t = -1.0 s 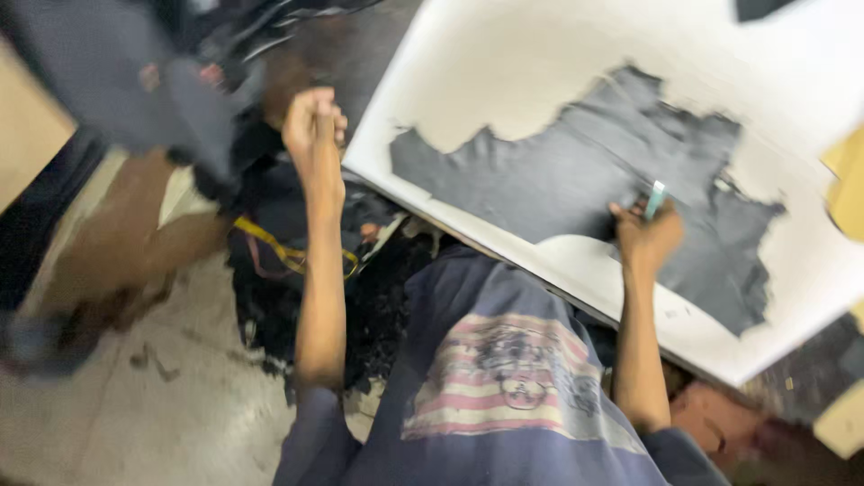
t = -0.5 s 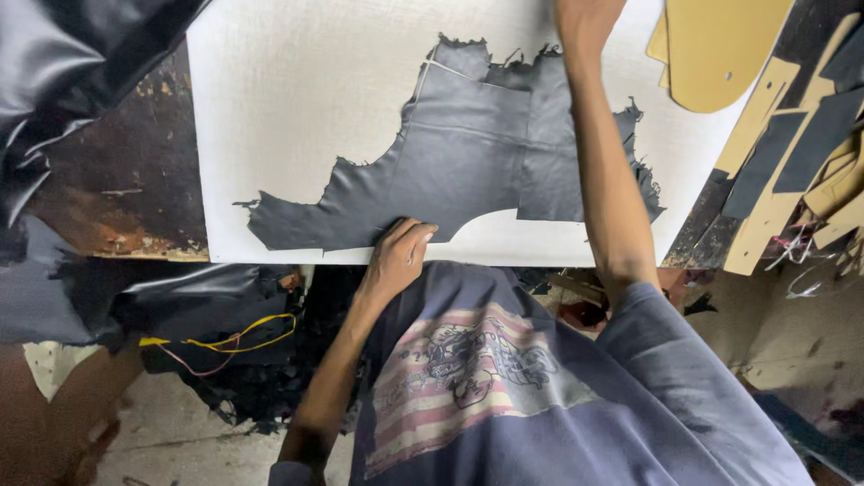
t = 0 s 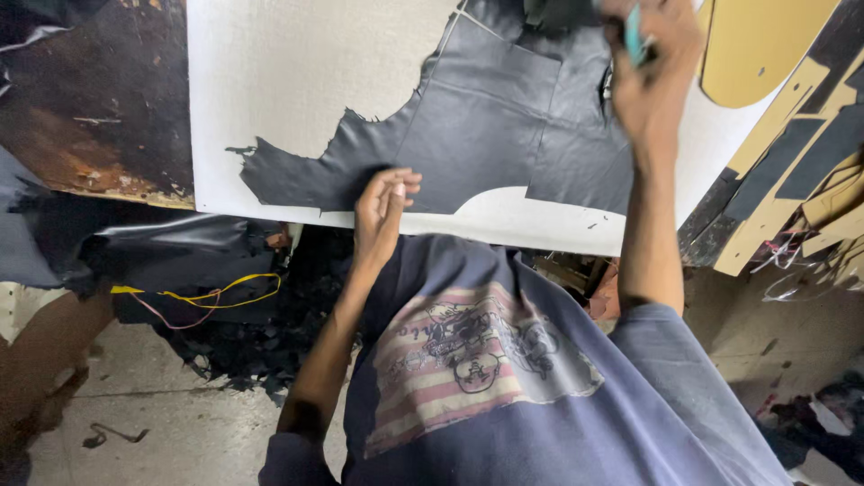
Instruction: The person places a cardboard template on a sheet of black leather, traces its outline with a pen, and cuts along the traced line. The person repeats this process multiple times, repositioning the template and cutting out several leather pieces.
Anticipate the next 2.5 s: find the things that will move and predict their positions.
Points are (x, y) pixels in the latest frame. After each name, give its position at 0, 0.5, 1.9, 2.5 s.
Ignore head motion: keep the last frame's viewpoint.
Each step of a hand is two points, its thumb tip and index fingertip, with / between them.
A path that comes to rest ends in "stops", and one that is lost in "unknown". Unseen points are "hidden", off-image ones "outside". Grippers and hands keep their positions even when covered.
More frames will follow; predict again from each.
teal-handled cutting knife: (564, 180) (563, 200) (578, 182) (597, 184)
cut black leather panel: (463, 149) (447, 169) (483, 149) (535, 142)
left hand: (399, 183)/(408, 169) (370, 209)/(362, 218) (516, 160)/(529, 124) (596, 253)/(605, 244)

